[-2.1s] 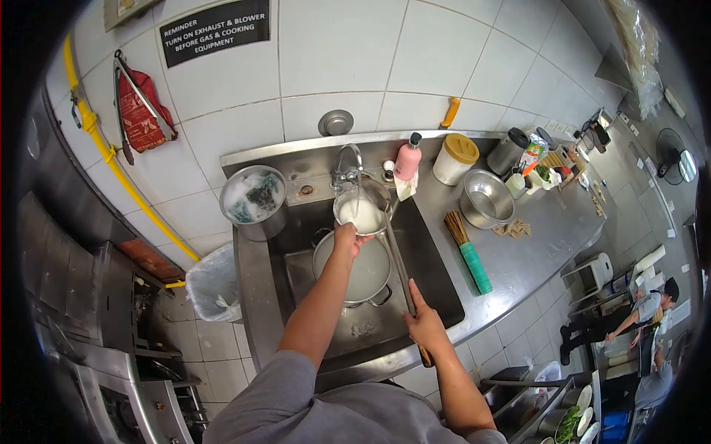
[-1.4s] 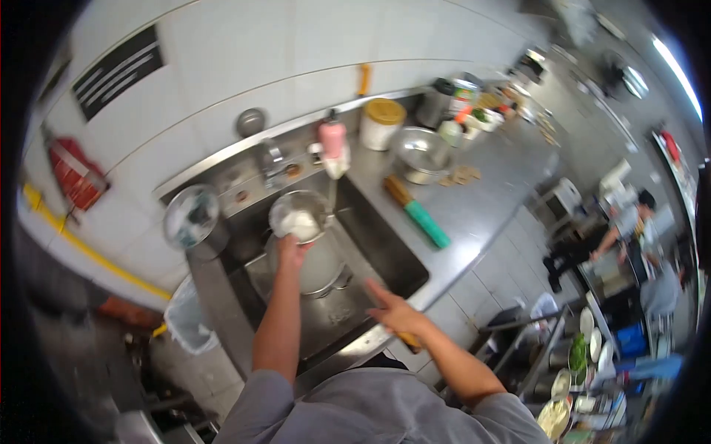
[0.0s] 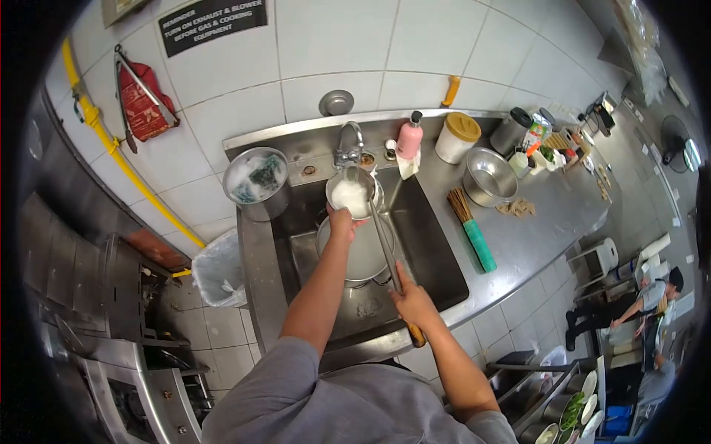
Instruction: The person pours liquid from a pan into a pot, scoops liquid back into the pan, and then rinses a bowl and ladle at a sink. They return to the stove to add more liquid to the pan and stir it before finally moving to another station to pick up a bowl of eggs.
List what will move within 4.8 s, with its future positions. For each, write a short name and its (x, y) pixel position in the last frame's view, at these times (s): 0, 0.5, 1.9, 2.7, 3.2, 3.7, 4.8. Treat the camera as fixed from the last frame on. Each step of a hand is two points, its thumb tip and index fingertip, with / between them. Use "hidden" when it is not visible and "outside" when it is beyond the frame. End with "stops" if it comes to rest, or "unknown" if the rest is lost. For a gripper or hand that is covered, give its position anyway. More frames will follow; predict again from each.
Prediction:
small metal bowl of white liquid: (351, 195) (354, 203) (350, 238) (278, 259) (259, 275) stops
long steel ladle with wooden grip: (386, 249) (386, 258) (420, 286) (359, 322) (324, 310) (334, 316) (425, 243)
left hand: (350, 211)/(340, 195) (345, 221)/(336, 204) (348, 259)/(339, 242) (276, 281)/(267, 271) (253, 296)/(252, 295) (265, 323)/(272, 321) (358, 191)/(359, 190)
right hand: (392, 296)/(401, 264) (402, 313)/(404, 284) (429, 354)/(436, 315) (400, 357)/(381, 331) (384, 350)/(366, 323) (386, 349)/(369, 323) (433, 299)/(439, 275)

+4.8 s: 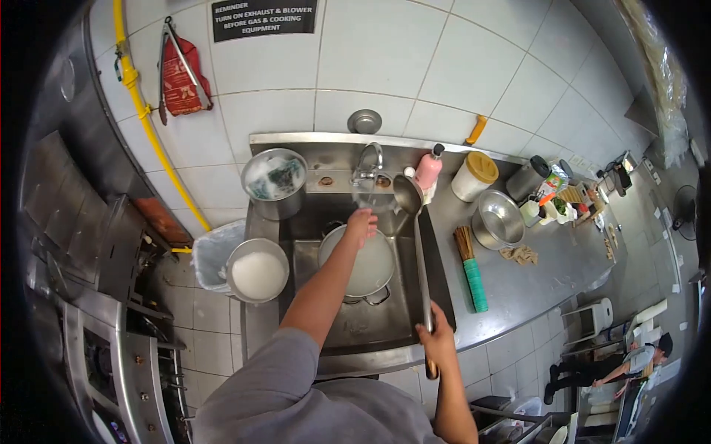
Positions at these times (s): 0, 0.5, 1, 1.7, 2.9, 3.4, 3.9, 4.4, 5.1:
small metal bowl of white liquid: (258, 271) (258, 271) (258, 269) (208, 368) hidden hidden hidden hidden hidden
long steel ladle with wooden grip: (422, 272) (442, 298) (407, 318) (302, 388) hidden hidden hidden hidden hidden
left hand: (369, 210)/(371, 210) (379, 243)/(371, 230) (252, 299)/(251, 300) (215, 403)/(212, 403) unknown
right hand: (419, 327)/(429, 306) (433, 362)/(436, 361) (435, 364)/(438, 361) (380, 413)/(358, 402) outside unknown

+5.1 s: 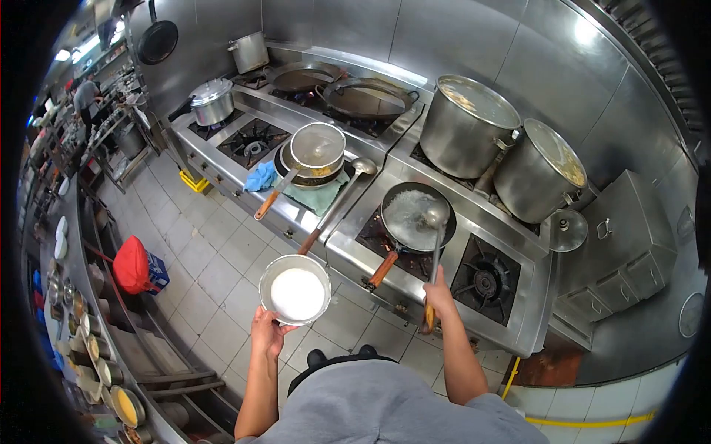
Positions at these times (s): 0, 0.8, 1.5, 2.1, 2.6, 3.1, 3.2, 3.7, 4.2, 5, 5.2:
small metal bowl of white liquid: (295, 290) (298, 285) (297, 285) (296, 287) (284, 289) stops
long steel ladle with wooden grip: (435, 264) (435, 273) (435, 272) (435, 266) (436, 269) (434, 265) (432, 275) (434, 264) (435, 276) (433, 266) (432, 278)

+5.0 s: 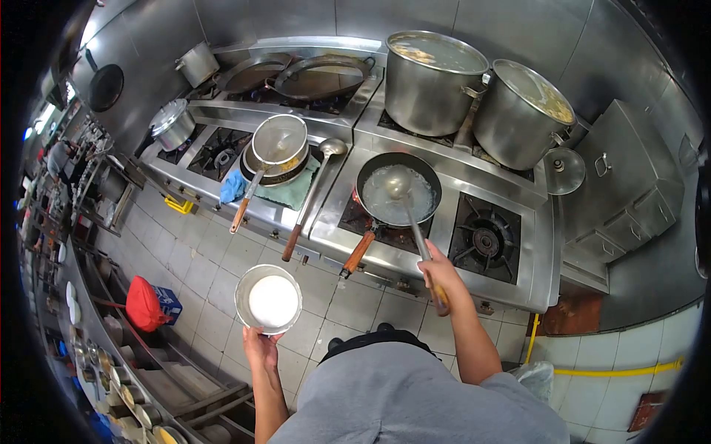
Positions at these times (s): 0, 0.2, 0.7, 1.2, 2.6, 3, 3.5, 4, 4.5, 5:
small metal bowl of white liquid: (269, 300) (261, 301) (246, 306) (245, 305) (251, 310) (255, 304) (284, 252) (351, 195) (405, 172) (414, 169)
long steel ladle with wooden grip: (419, 241) (421, 254) (418, 240) (415, 252) (423, 245) (461, 194) (445, 226) (434, 256) (436, 262) (438, 260)
left hand: (260, 329)/(254, 313) (258, 329)/(252, 314) (257, 335)/(251, 320) (258, 334)/(252, 320) (259, 340)/(253, 325) (262, 331)/(257, 317) (287, 271)/(285, 260) (318, 222)/(317, 217) (339, 197)/(337, 194) (344, 194)/(341, 191)
right hand: (423, 269)/(432, 242) (425, 278)/(431, 250) (421, 272)/(428, 244) (420, 277)/(426, 252) (433, 273)/(425, 260) (468, 243)/(468, 210) (450, 266)/(457, 234) (449, 289)/(440, 267) stops

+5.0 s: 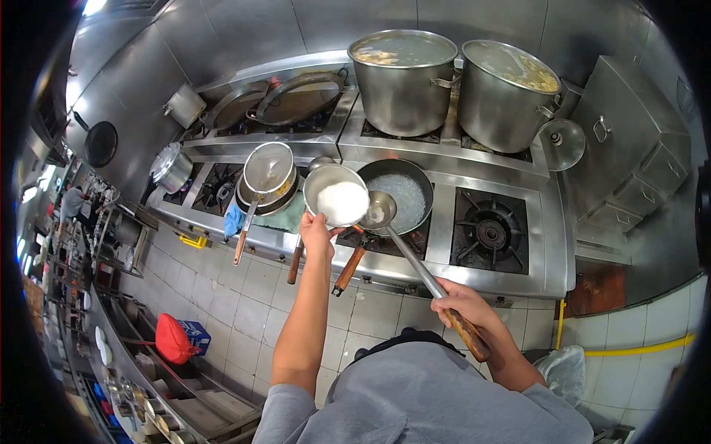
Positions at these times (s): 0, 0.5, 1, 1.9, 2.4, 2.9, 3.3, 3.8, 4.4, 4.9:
small metal bowl of white liquid: (337, 196) (334, 200) (279, 271) outside outside outside outside stops
long steel ladle with wooden grip: (421, 270) (427, 254) (421, 241) hidden hidden (416, 253) (424, 233) (402, 259) (408, 224) (388, 257)
left hand: (324, 215)/(321, 213) (321, 224)/(319, 217) (278, 302)/(272, 291) outside outside outside (287, 345)/(294, 340) (360, 271)/(365, 270) (370, 274)/(371, 276) (369, 279)/(371, 280)
right hand: (437, 302)/(426, 280) (444, 286)/(434, 266) (437, 270)/(430, 252) (416, 270)/(419, 264) (399, 283)/(400, 279) (413, 279)/(416, 262) (432, 261)/(431, 235) (418, 283)/(408, 269) (410, 277)/(422, 242) (395, 286)/(397, 274)

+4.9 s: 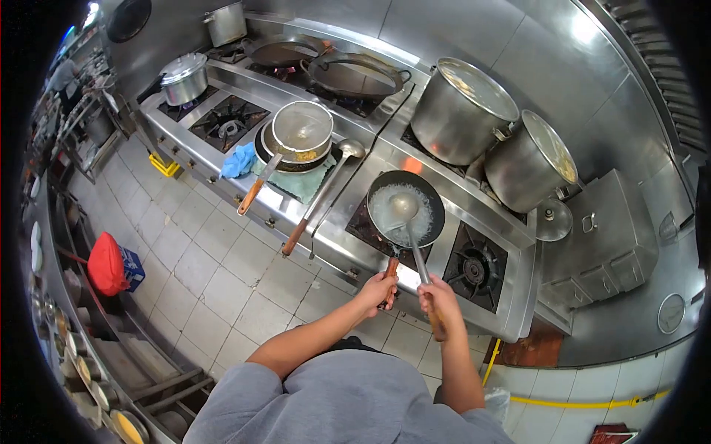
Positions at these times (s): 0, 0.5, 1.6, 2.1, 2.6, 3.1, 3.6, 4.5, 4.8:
long steel ladle with wooden grip: (420, 263) (423, 270) (416, 275) (415, 257) (422, 270) (425, 254) (434, 276) (447, 285) (427, 274)
left hand: (397, 278)/(395, 280) (392, 273)/(390, 274) (388, 275)/(389, 273) (385, 275)/(385, 275) (383, 271)/(385, 271) (384, 271)/(384, 274) (369, 273)/(374, 276) (263, 333)/(260, 334) (322, 286)/(331, 295)
right hand: (420, 291)/(421, 281) (414, 303)/(427, 275) (416, 297)/(425, 272) (411, 293)/(419, 271) (417, 298)/(420, 280) (419, 283)/(426, 262) (436, 308)/(435, 282) (446, 307)/(449, 293) (439, 291)/(435, 290)

